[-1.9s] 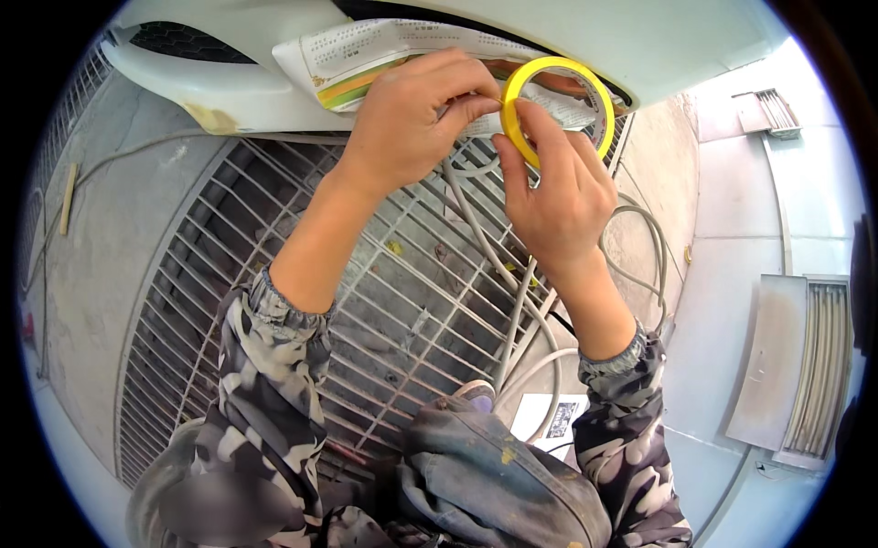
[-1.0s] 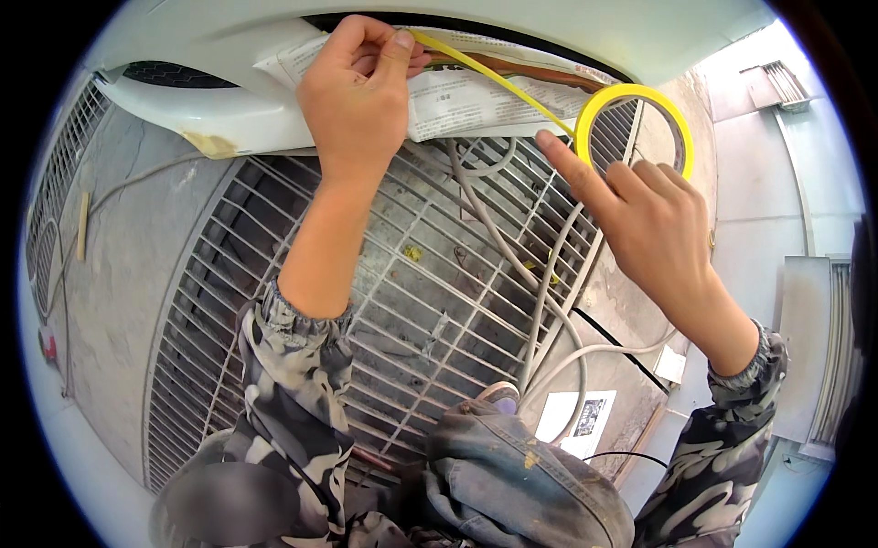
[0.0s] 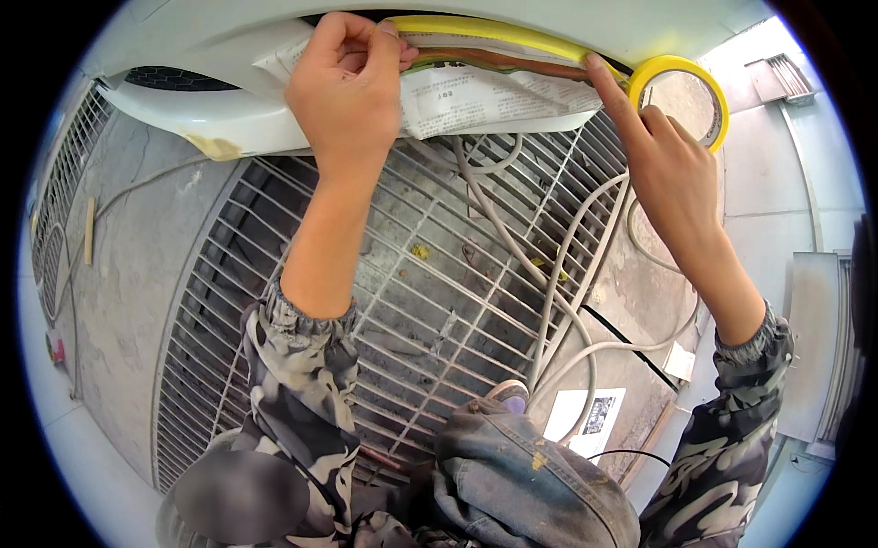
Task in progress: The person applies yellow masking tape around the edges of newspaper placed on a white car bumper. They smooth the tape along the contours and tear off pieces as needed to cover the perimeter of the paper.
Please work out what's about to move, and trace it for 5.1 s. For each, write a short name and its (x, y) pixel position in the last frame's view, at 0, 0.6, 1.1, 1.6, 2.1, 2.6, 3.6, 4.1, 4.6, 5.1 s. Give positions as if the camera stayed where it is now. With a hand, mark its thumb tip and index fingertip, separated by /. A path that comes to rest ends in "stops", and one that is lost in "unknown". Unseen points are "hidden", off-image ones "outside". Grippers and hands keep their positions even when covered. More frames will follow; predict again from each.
yellow masking tape roll: (678, 107) (681, 107) (681, 99) (680, 106) (687, 108) (682, 108) (678, 104) (670, 112) (675, 132) (680, 117)
left hand: (388, 25)/(388, 40) (381, 24)/(375, 33) (380, 32)/(370, 43) (445, 31)/(381, 34) (404, 20)/(379, 33) (380, 9)/(352, 34) (361, 9)/(328, 32) (386, 98)/(415, 61) (381, 94)/(407, 63) (410, 95)/(441, 70)
right hand: (643, 136)/(585, 66) (638, 127)/(593, 67) (647, 126)/(582, 64) (644, 123)/(567, 62) (652, 126)/(583, 63) (642, 124)/(581, 59) (632, 121)/(589, 55) (629, 133)/(587, 70) (632, 152)/(594, 97) (625, 144)/(592, 64)

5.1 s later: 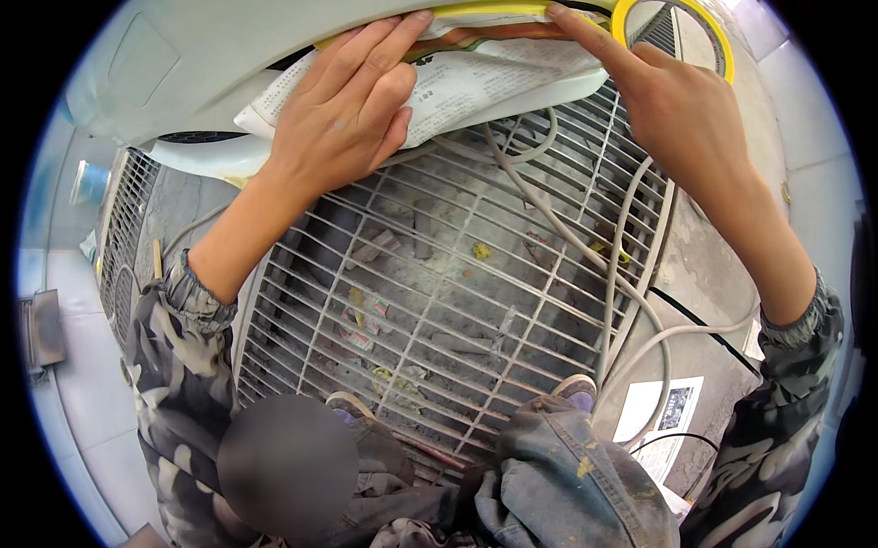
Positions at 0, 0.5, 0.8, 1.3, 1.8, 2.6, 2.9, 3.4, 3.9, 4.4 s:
yellow masking tape roll: (671, 44) (674, 47) (664, 45) (699, 52) (693, 59) (665, 71) (684, 70) (688, 75) (660, 73) (649, 82)
left hand: (394, 104)/(403, 74) (442, 101)/(451, 72) (489, 92)/(493, 75) (488, 96)/(491, 74) (520, 80)/(530, 73) (551, 72)/(554, 64) (527, 81)/(525, 72) (517, 81)/(518, 69) (522, 69)/(545, 61) (543, 61)/(561, 55)
right hand: (624, 93)/(555, 18) (624, 85)/(557, 21) (630, 78)/(560, 25) (673, 86)/(622, 28) (661, 85)/(617, 27) (629, 76)/(612, 47) (644, 85)/(623, 38) (653, 90)/(625, 40) (621, 86)/(606, 47) (607, 84)/(612, 36)

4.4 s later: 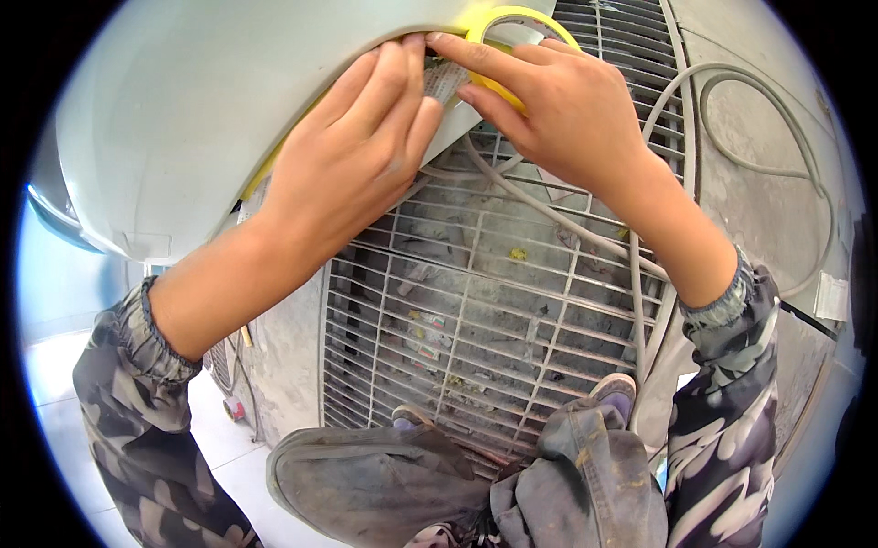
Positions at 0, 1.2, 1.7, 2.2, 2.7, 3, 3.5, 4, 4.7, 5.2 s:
yellow masking tape roll: (521, 58) (523, 95) (606, 189) (584, 205) (480, 117) (494, 143) (449, 120) (561, 35) (582, 42) (580, 69)
left hand: (388, 119)/(397, 104) (415, 108)/(429, 81) (451, 106)/(463, 77) (462, 173)/(495, 149) (407, 132)/(431, 90) (458, 146)/(430, 112) (378, 128)/(376, 127) (338, 119)/(340, 134) (382, 81)/(380, 94) (385, 63)/(388, 85)
right hand: (476, 90)/(441, 41) (475, 45)/(478, 53) (605, 144)/(597, 148) (582, 180)/(574, 163) (480, 128)/(450, 62) (497, 170)/(499, 114) (453, 165)/(432, 106) (502, 39)/(525, 38) (546, 18)/(569, 33) (542, 40)/(570, 62)

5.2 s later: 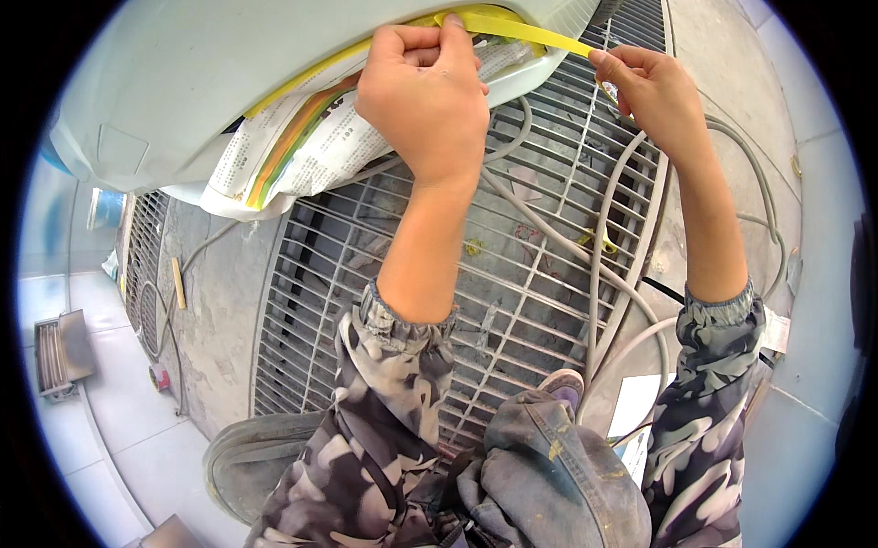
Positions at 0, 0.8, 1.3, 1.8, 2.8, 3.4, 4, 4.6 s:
yellow masking tape roll: (612, 88) (608, 86) (603, 103) (555, 147) (538, 33) (528, 22) (541, 30) (607, 56)
left hand: (460, 20)/(449, 41) (429, 93)/(461, 63) (479, 73)/(496, 59) (481, 86)/(493, 45) (458, 30)/(435, 43) (425, 35)/(406, 48) (429, 92)/(439, 73) (429, 95)/(452, 77)
right hand: (591, 54)/(601, 79) (587, 50)/(595, 76) (582, 56)/(584, 81) (566, 84)/(546, 101) (497, 27)/(515, 27) (481, 8)/(500, 13) (516, 30)/(526, 35) (574, 49)/(572, 23)

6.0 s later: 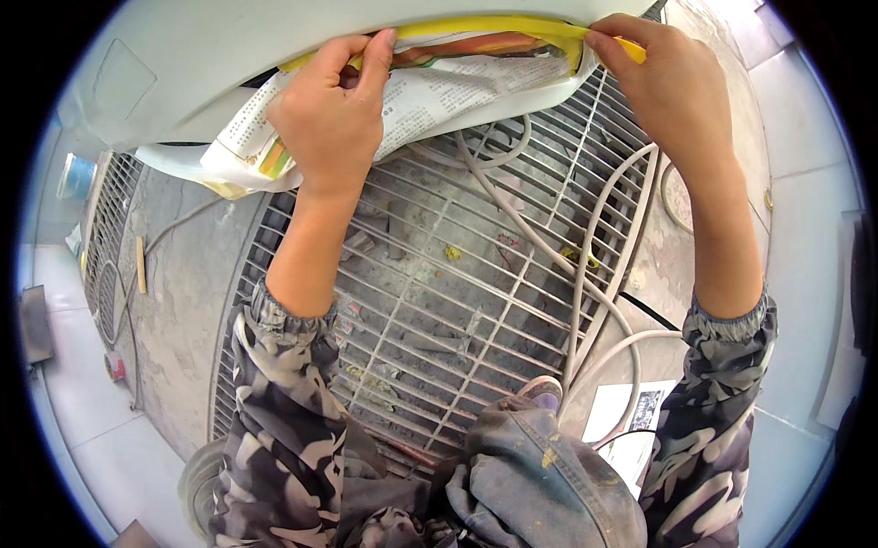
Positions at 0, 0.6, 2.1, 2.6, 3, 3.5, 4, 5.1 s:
yellow masking tape roll: (628, 51) (632, 53) hidden hidden hidden (616, 94) (606, 127) (531, 230)
left hand: (391, 37)/(374, 48) (356, 58)/(344, 83) (481, 78)/(510, 72) (514, 79)/(526, 74) (501, 67)/(526, 71) (494, 63)/(514, 70) (505, 69)/(521, 68) (505, 84)/(528, 59)
right hand: (592, 33)/(599, 29) (579, 30)/(582, 29) (610, 71)/(581, 45) (594, 70)/(567, 50) (602, 63)/(591, 59) (592, 61)/(598, 66) (579, 59)/(575, 73) (536, 190)/(524, 195)

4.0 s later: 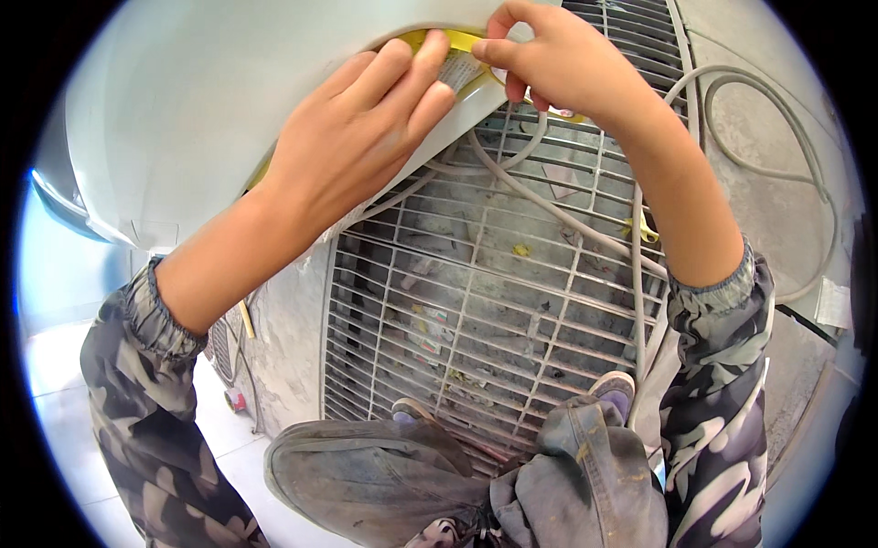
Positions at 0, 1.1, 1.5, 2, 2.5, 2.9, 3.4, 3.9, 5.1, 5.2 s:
yellow masking tape roll: (546, 99) (533, 231) (477, 59) (390, 143) (421, 176) (448, 205) (377, 226) (372, 213) (289, 200) (273, 196)
newspaper sheet: (460, 71) (460, 71) (460, 71) (460, 71) (405, 73) (369, 94) (360, 134) (336, 127) (296, 213) (301, 217)
left hand: (402, 103)/(410, 97) (431, 106)/(440, 70) (433, 132)/(423, 102) (460, 202)/(456, 199) (342, 173)/(312, 161) (308, 191)/(268, 172) (308, 198)/(295, 180) (306, 181)/(296, 176) (266, 220)/(256, 226) (257, 220)/(247, 216)
right hand: (468, 47)/(484, 59) (524, 189)/(516, 197) (473, 65)/(481, 58) (382, 154)/(388, 115) (454, 192)/(439, 160) (408, 169)/(407, 155) (336, 189)/(372, 193) (332, 183)/(354, 182) (269, 204)/(262, 172) (280, 216)/(258, 182)

